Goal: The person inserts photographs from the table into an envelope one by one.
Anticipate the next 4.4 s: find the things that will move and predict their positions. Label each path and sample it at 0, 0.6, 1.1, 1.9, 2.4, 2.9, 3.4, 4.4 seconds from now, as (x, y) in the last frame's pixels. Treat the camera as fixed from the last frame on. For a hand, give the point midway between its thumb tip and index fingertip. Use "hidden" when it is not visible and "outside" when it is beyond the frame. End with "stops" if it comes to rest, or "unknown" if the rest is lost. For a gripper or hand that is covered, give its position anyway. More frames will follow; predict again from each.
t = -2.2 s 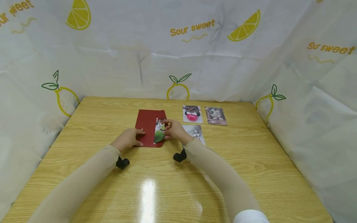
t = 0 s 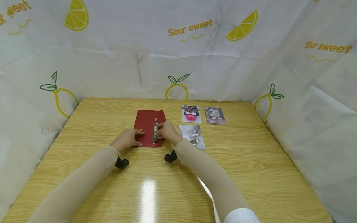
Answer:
right hand: (160, 130) (159, 131) (159, 131) (160, 129) (185, 116) (207, 116) (205, 124) (203, 129)

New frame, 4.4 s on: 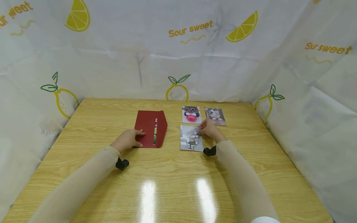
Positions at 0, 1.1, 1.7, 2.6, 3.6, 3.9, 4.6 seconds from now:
white-grey cartoon animal photo: (191, 138) (189, 125) (175, 123) (168, 127) (167, 129) stops
right hand: (203, 130) (206, 116) (191, 114) (182, 116) (180, 117) stops

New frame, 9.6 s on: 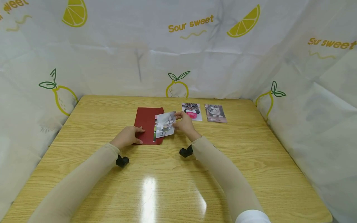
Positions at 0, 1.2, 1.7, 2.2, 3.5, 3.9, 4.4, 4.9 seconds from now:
white-grey cartoon animal photo: (166, 125) (162, 128) (162, 128) (161, 127) (160, 127) stops
right hand: (177, 120) (170, 122) (172, 123) (171, 122) (167, 125) (165, 125) (162, 126) (162, 129)

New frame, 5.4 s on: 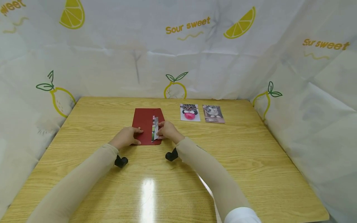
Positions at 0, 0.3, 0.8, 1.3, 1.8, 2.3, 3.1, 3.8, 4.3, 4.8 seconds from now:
mauve photo of grey-white kitten: (213, 114) (213, 114) (213, 114) (213, 114) (213, 114) (213, 114) (213, 114) (213, 113) (216, 112) (216, 105)
right hand: (161, 129) (160, 130) (158, 130) (158, 130) (167, 120) (208, 103) (228, 117) (226, 121) (230, 118) (229, 112)

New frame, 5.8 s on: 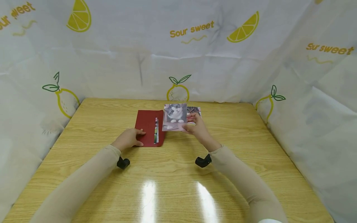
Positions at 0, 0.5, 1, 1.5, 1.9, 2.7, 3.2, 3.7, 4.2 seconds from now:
mauve photo of grey-white kitten: (175, 118) (171, 123) (169, 124) (168, 125) (168, 127) (162, 130) stops
right hand: (189, 122) (183, 126) (182, 128) (180, 129) (179, 130) (171, 132) (172, 130) (171, 130) (167, 129)

